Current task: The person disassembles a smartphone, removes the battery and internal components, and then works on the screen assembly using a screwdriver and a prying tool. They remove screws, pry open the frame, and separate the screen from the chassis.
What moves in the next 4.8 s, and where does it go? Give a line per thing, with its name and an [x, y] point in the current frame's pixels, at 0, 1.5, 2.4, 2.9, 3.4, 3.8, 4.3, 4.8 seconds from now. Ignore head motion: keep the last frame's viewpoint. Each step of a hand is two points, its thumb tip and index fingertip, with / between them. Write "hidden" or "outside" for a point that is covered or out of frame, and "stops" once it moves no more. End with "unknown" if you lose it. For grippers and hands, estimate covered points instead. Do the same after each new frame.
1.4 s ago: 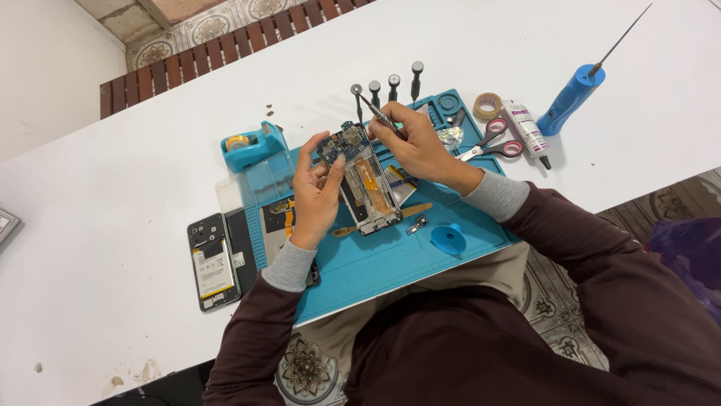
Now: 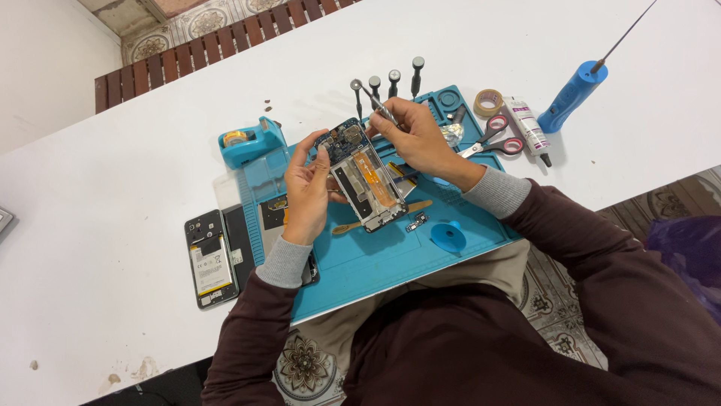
smartphone chassis frame: [362, 175] [354, 179] [357, 181] [355, 168] [325, 160] [325, 163] [327, 164] [325, 158]
metal precision screwdriver with green cap: [385, 113] [378, 120] [373, 131] [381, 123] [367, 124] [369, 134] [368, 133] [354, 171]
left hand: [324, 151]/[328, 133] [328, 151]/[337, 150] [351, 162]/[347, 149] [385, 192]/[353, 139] [311, 161]/[324, 125] [301, 162]/[336, 154] [306, 163]/[328, 134] [302, 157]/[322, 129]
right hand: [372, 120]/[371, 130] [369, 130]/[367, 139] [362, 151]/[357, 136] [365, 138]/[366, 123] [371, 127]/[354, 118] [363, 134]/[343, 121] [364, 134]/[345, 121] [354, 178]/[333, 167]

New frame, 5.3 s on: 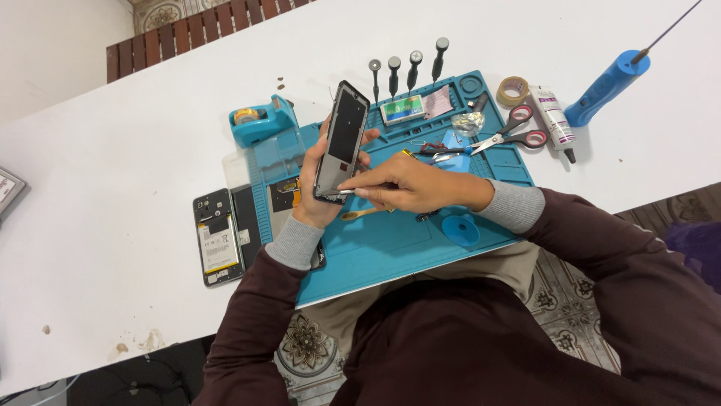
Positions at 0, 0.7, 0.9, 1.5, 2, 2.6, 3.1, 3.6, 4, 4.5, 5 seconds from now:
metal precision screwdriver with green cap: [372, 188] [378, 187] [380, 185] [382, 182] [383, 176] [385, 167] [388, 152] [394, 138] [398, 128] stops
right hand: [362, 195]/[337, 189] [370, 196]/[353, 192] [370, 197]/[362, 196] [373, 193]/[372, 194] [374, 187]/[369, 185] [376, 178]/[376, 175] [378, 159]/[389, 156] [383, 143]/[393, 140] [385, 131]/[395, 127] stops

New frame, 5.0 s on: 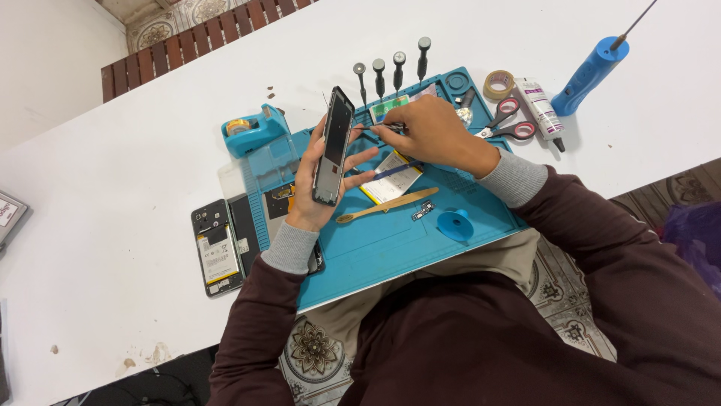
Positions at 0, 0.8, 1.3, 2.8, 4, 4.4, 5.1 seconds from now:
metal precision screwdriver with green cap: [390, 127] [394, 118] [397, 110] [390, 128] [382, 159] [379, 177] [374, 187]
right hand: [377, 132]/[385, 126] [381, 119]/[392, 119] [381, 112]/[391, 113] [376, 132]/[384, 127] [372, 165]/[375, 159] [370, 188]/[363, 183] [362, 202]/[351, 190]

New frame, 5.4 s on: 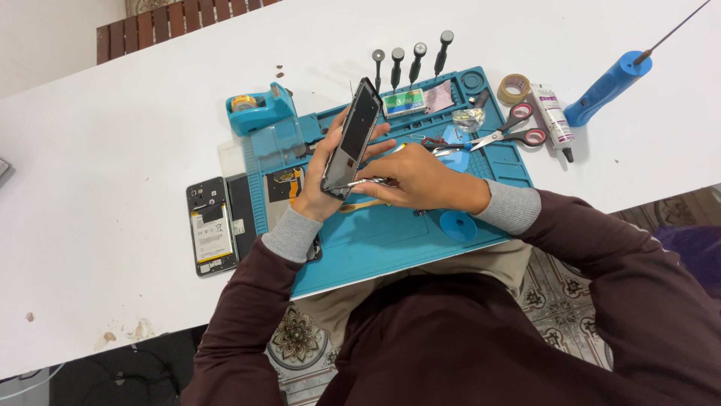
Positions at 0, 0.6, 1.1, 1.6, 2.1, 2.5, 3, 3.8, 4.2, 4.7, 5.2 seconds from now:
metal precision screwdriver with green cap: [374, 180] [384, 146] [385, 142] [386, 148] [386, 147] [386, 144] [386, 145] [397, 121] [408, 101] [410, 98] [405, 112]
left hand: [336, 130]/[358, 104] [338, 130]/[360, 104] [331, 126]/[366, 110] [340, 135]/[371, 112] [337, 132]/[369, 110] [338, 133]/[371, 107] [336, 131]/[371, 111] [334, 129]/[370, 111] [333, 130]/[366, 107] [342, 138]/[359, 102] [350, 146]/[353, 101]
right hand: [362, 193]/[358, 181] [370, 154]/[369, 146] [374, 149]/[376, 144] [372, 156]/[374, 153] [372, 156]/[374, 154] [371, 154]/[375, 151] [372, 152]/[377, 149] [382, 124]/[386, 123] [393, 100]/[395, 105] [394, 96]/[390, 78] [387, 107]/[370, 79]

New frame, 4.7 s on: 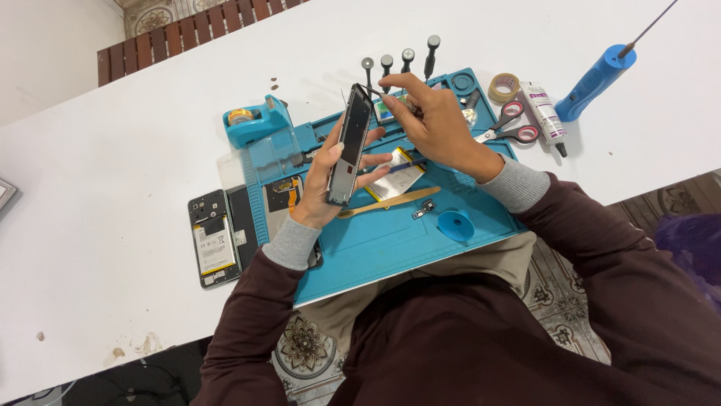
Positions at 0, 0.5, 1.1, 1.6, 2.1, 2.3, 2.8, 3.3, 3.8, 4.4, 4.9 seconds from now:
smartphone chassis frame: [349, 145] [354, 150] [343, 150] [359, 154] [362, 157] [356, 155] [354, 161] [333, 129] [319, 146] [304, 127] [352, 153]
metal precision screwdriver with green cap: [402, 103] [398, 117] [398, 115] hidden hidden hidden [405, 68] [387, 93] [379, 110] [380, 122] [394, 129]
left hand: [337, 145]/[353, 109] [346, 152]/[347, 108] [316, 138]/[368, 125] [340, 148]/[384, 147] [338, 153]/[372, 146] [331, 142]/[381, 147] [336, 145]/[375, 122] [252, 148]/[313, 114] [342, 145]/[347, 140] [338, 134]/[333, 125] [376, 181]/[373, 135]
right hand: [386, 101]/[381, 84] [380, 113]/[362, 86] [379, 112]/[362, 90] [380, 113]/[364, 91] [372, 130]/[358, 107] [378, 120]/[360, 97] [387, 120]/[382, 89] [380, 113]/[375, 127] [367, 138]/[363, 147] [382, 145]/[378, 116] [385, 130]/[376, 94]

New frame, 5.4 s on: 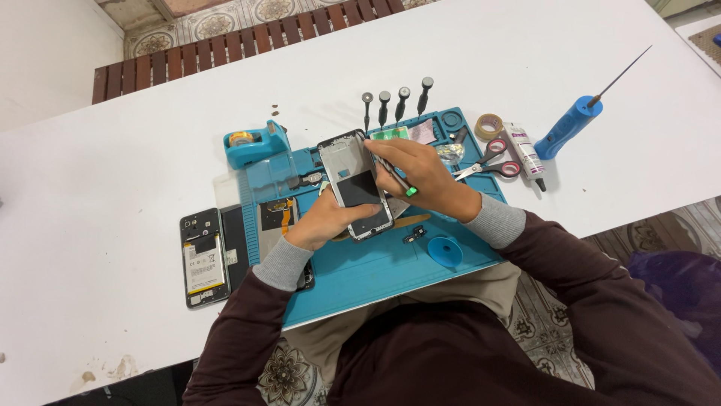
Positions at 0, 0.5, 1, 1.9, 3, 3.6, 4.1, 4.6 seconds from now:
smartphone chassis frame: [355, 185] [356, 185] [354, 183] [355, 184] [345, 171] [340, 169] [351, 181] [327, 163]
left hand: [375, 209]/[376, 187] [376, 209]/[379, 190] [376, 208]/[375, 181] [375, 208]/[373, 184] [368, 186]/[368, 155] [363, 184]/[360, 154] [371, 194]/[369, 173] [358, 175]/[354, 151]
right hand: [380, 170]/[368, 142] [381, 170]/[370, 141] [382, 165]/[371, 142] [384, 168]/[370, 143] [385, 165]/[368, 135] [382, 158]/[369, 153] [377, 165]/[384, 166] [382, 165]/[373, 156]

